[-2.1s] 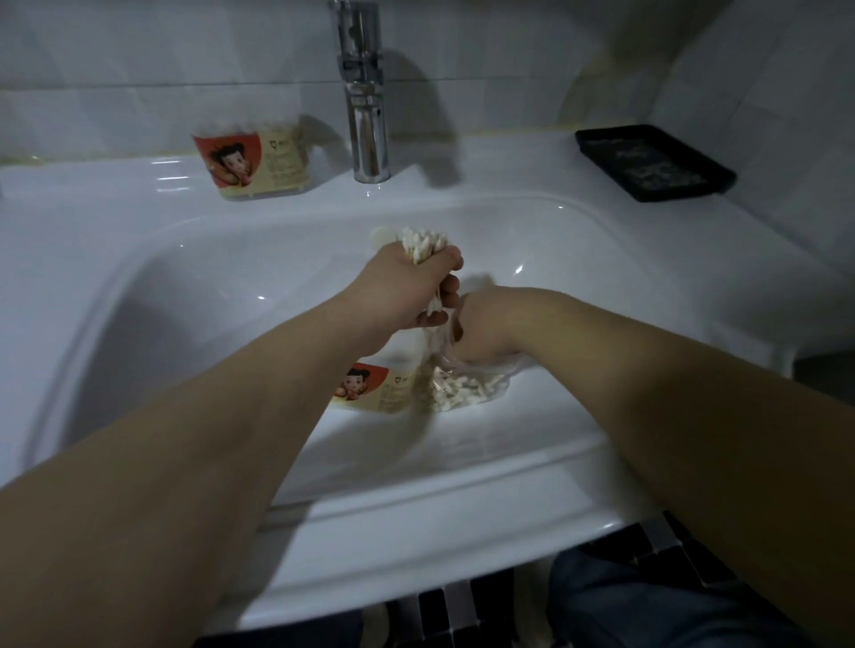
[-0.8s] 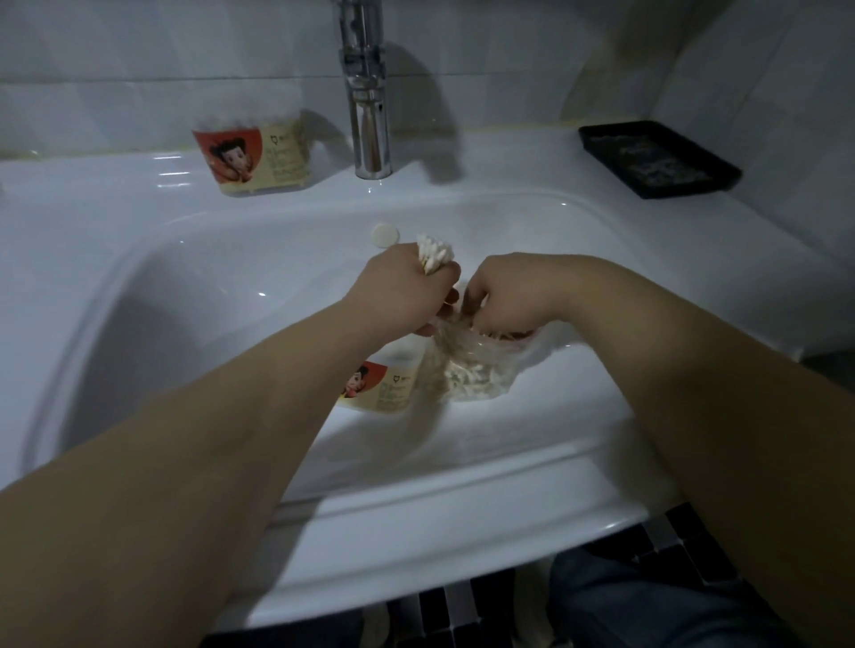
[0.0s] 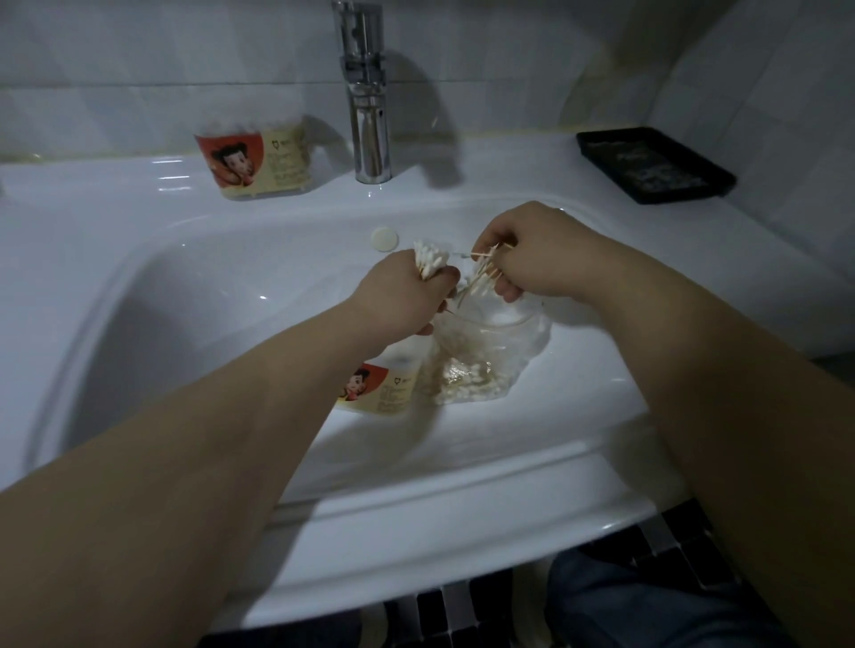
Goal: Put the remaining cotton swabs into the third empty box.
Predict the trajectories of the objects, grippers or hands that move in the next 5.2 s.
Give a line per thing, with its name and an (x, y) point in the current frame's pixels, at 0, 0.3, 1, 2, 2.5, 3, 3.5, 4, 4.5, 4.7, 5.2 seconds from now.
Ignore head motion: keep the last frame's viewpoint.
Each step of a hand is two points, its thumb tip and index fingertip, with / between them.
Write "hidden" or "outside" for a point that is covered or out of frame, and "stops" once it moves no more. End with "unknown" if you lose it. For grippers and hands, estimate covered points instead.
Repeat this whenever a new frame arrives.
large bundle of cotton swabs: (430, 267) (438, 266) (440, 264) (429, 268) (434, 268) (426, 266) (424, 265) (427, 266) (405, 250) (381, 238) (420, 256)
small bunch of cotton swabs: (480, 273) (478, 263) (482, 260) (480, 253) (475, 268) (483, 256) (487, 247) (467, 262) (462, 263) (471, 266) (480, 247)
left hand: (450, 270)/(449, 283) (465, 276)/(464, 273) (461, 268)/(461, 275) (460, 268)/(458, 295) (463, 272)/(463, 287) (450, 283)/(450, 286) (445, 279)/(445, 283) (455, 267)/(454, 276) (444, 238)/(449, 248) (411, 225)/(418, 231) (467, 258)/(462, 261)
right hand: (511, 261)/(475, 255) (496, 264)/(464, 262) (487, 263)/(467, 256) (485, 260)/(474, 240) (476, 265)/(455, 249) (492, 252)/(472, 236) (503, 248)/(478, 235) (477, 267)/(445, 251) (457, 274)/(431, 246) (458, 280)/(444, 240) (462, 242)/(459, 212)

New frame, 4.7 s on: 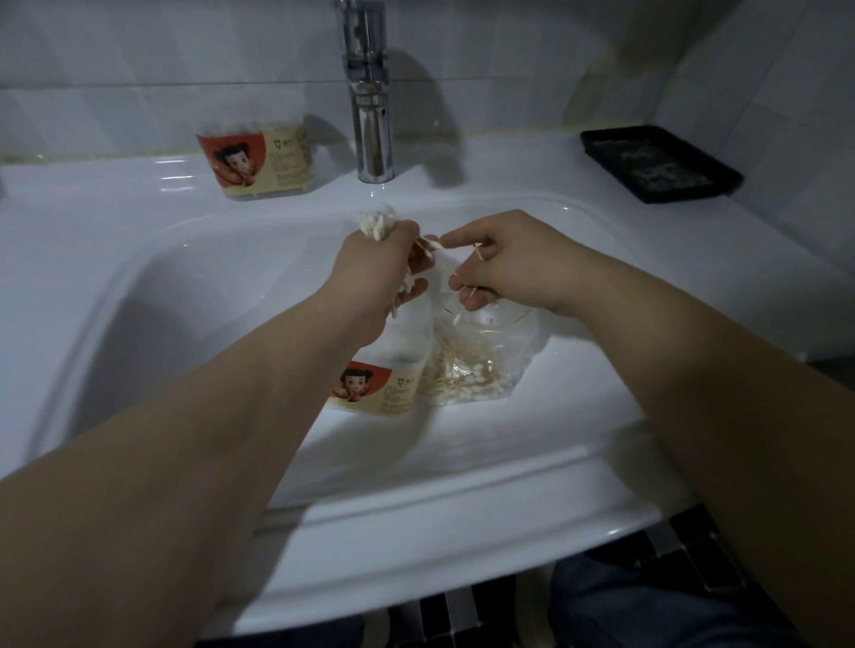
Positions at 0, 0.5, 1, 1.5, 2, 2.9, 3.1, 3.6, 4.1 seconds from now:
large bundle of cotton swabs: (383, 238) (423, 256) (405, 252) (409, 260) (409, 258) (406, 255) (411, 261) (424, 265) (423, 272)
small bunch of cotton swabs: (474, 266) (483, 246) (480, 238) (469, 257) (468, 268) (468, 259) (452, 263) hidden hidden
left hand: (414, 224)/(420, 230) (470, 258)/(465, 261) (447, 235)/(445, 252) (455, 247)/(452, 265) (436, 241)/(443, 259) (436, 237)/(443, 250) (440, 239)/(455, 248) (460, 258)/(464, 267) (460, 265)/(462, 269)
right hand: (461, 280)/(446, 239) (465, 242)/(462, 211) (469, 245)/(463, 210) (455, 271)/(435, 216) (456, 246)/(452, 224) (461, 242)/(449, 221) (456, 235)/(436, 219) (468, 251)/(422, 229) (481, 265)/(427, 235)

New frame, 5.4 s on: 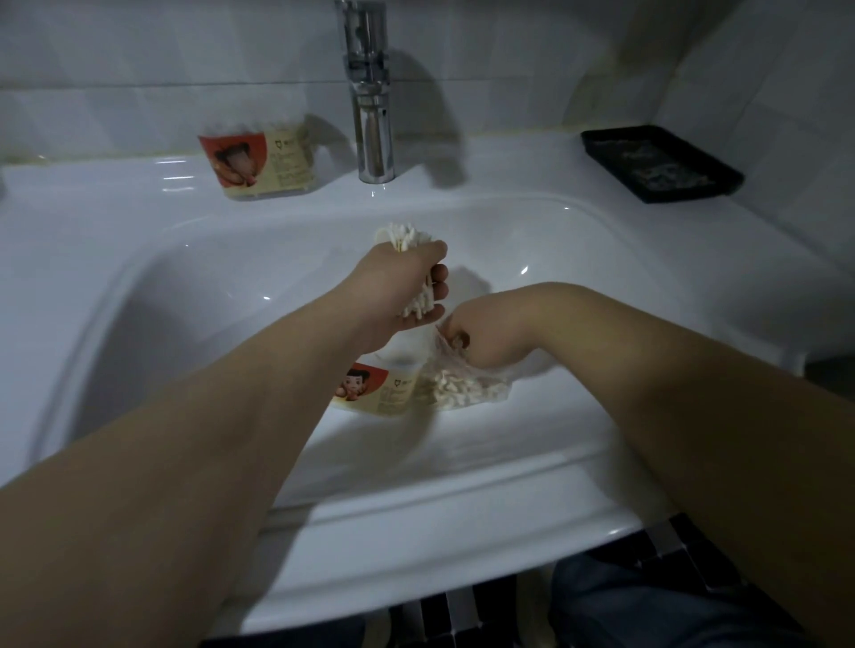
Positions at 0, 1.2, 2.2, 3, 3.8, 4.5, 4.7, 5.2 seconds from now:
large bundle of cotton swabs: (413, 261) (414, 262) (420, 262) (442, 272) (442, 279) (442, 282) (437, 280) (460, 296)
clear plastic bag of swabs: (470, 375) (473, 371) (473, 378) (476, 358) stops
tangled handful of cotton swabs: hidden hidden hidden hidden (484, 315) (488, 310) (491, 292) (497, 268)
left hand: (445, 247)/(443, 253) (448, 248)/(447, 254) (451, 252)/(451, 260) (463, 288)/(466, 297) (458, 293)/(456, 305) (452, 301)/(450, 311) (447, 298)/(444, 306) (467, 333)/(465, 330)
right hand: (471, 348)/(468, 366) (482, 327)/(481, 347) (485, 365)/(493, 371) (473, 321)/(475, 333) (490, 315)/(481, 326) (485, 316)/(492, 325) (483, 293)/(500, 305) (494, 271)/(495, 280)

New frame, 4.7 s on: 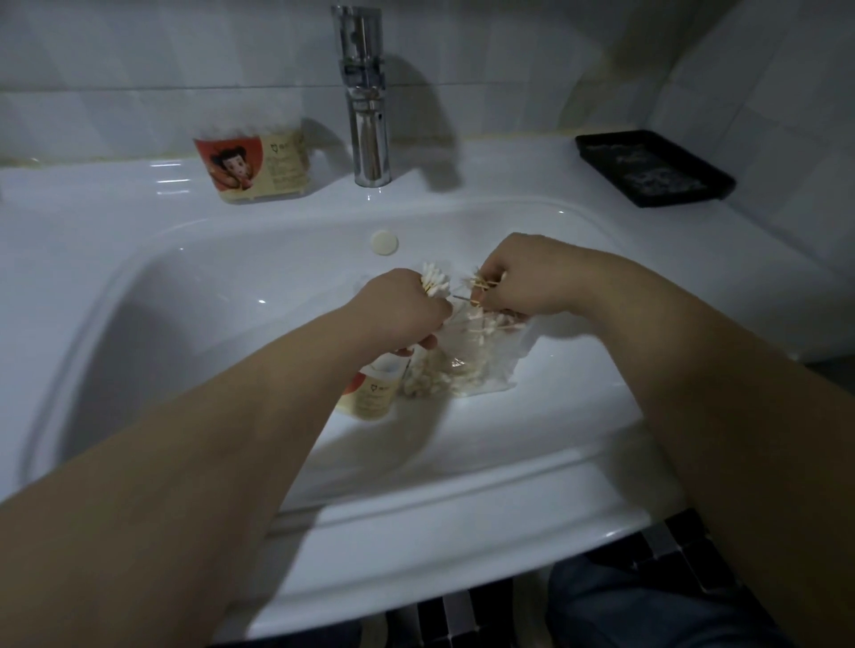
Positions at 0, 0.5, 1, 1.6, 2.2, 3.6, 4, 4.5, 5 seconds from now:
large bundle of cotton swabs: (433, 283) (456, 299) (436, 284) (412, 265) (426, 275) (413, 279) (411, 267) (425, 269) (429, 280)
tangled handful of cotton swabs: (486, 295) (492, 271) (488, 260) (491, 274) (484, 246) (496, 236) (489, 244) (473, 264) (479, 262)
left hand: (442, 301)/(440, 309) (462, 336)/(460, 333) (449, 310)/(447, 315) (443, 285)/(442, 276) (466, 277)/(471, 277) (445, 297)/(440, 286) (454, 270)/(444, 261) (465, 295)/(461, 290) (456, 304)/(468, 298)
right hand: (478, 296)/(495, 308) (490, 274)/(491, 283) (484, 266)/(477, 267) (485, 279)/(480, 282) (476, 249)/(470, 248) (494, 237)/(484, 236) (481, 247)/(470, 247) (464, 265)/(462, 269) (471, 268)/(461, 271)

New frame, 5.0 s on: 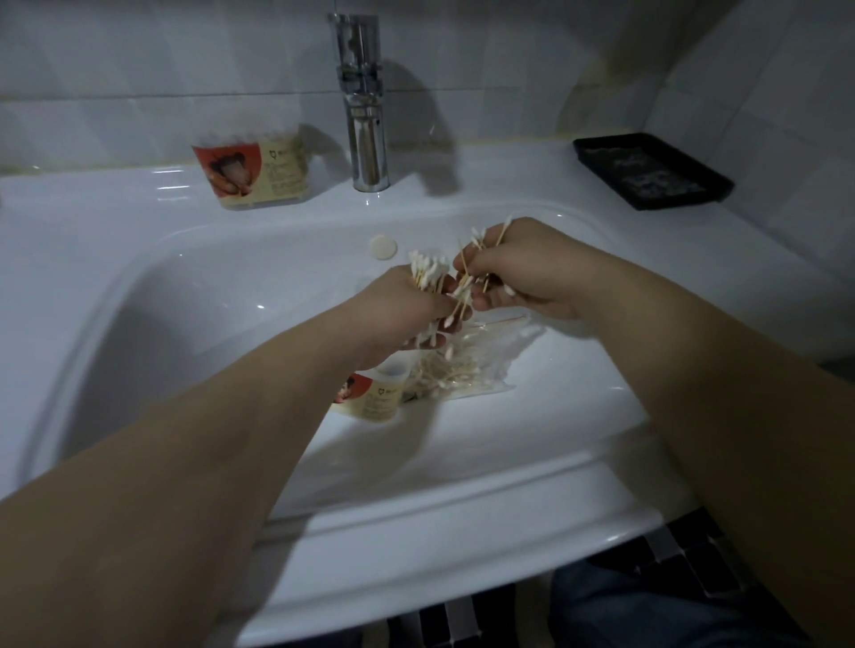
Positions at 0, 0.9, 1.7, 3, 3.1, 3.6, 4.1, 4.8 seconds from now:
large bundle of cotton swabs: (427, 285) (413, 282) (395, 270) (419, 270) (416, 269) (417, 274) (406, 263) (379, 253)
tangled handful of cotton swabs: (477, 266) (493, 258) (484, 261) (486, 251) (497, 240) (479, 251) (471, 256) (483, 260)
left hand: (454, 308)/(467, 302) (442, 289)/(440, 296) (418, 256)/(426, 262) (460, 293)/(438, 282) (456, 293)/(435, 277) (456, 265)/(447, 282) (434, 245)/(440, 262) (403, 226)/(404, 246)
right hand: (469, 272)/(459, 275) (487, 265)/(473, 264) (474, 271)/(462, 273) (469, 279)/(461, 247) (479, 269)/(474, 235) (459, 282)/(459, 210) (450, 280)/(442, 255) (465, 242)/(458, 269)

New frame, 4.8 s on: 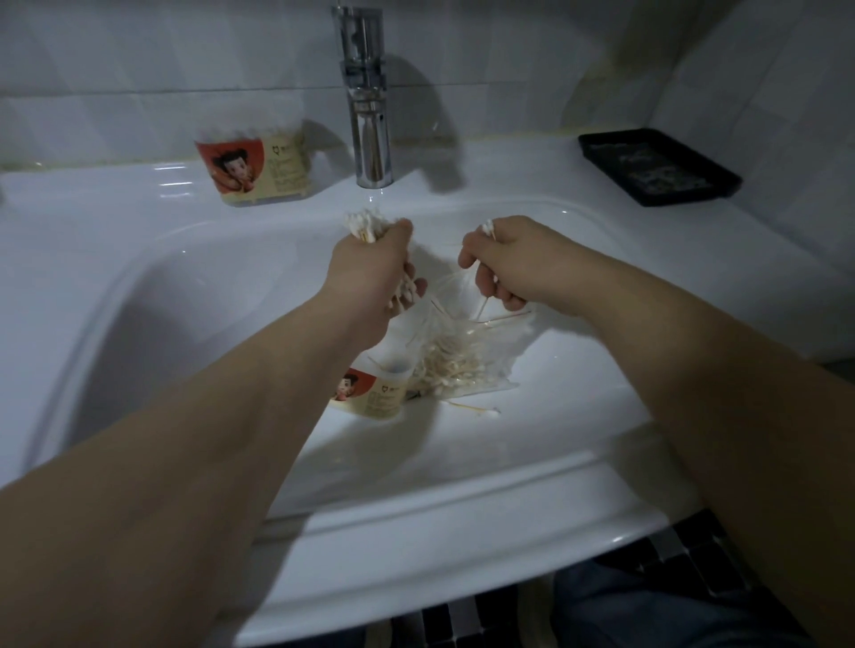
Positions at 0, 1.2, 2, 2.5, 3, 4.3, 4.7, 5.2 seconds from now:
large bundle of cotton swabs: (382, 250) (416, 258) (423, 267) (418, 269) (414, 276) (440, 266) (436, 258) (414, 274)
left hand: (406, 222)/(408, 242) (451, 217)/(456, 252) (460, 251)/(465, 261) (451, 257)/(463, 260) (448, 251)/(469, 263) (462, 306)/(414, 170) (459, 289)/(446, 196) (355, 182)/(424, 200)
right hand: (469, 239)/(462, 266) (468, 208)/(439, 240) (454, 250)/(426, 236) (413, 320)/(412, 219) (410, 344)/(399, 207) (425, 212)/(428, 257) (429, 197)/(437, 249) (422, 212)/(406, 250)

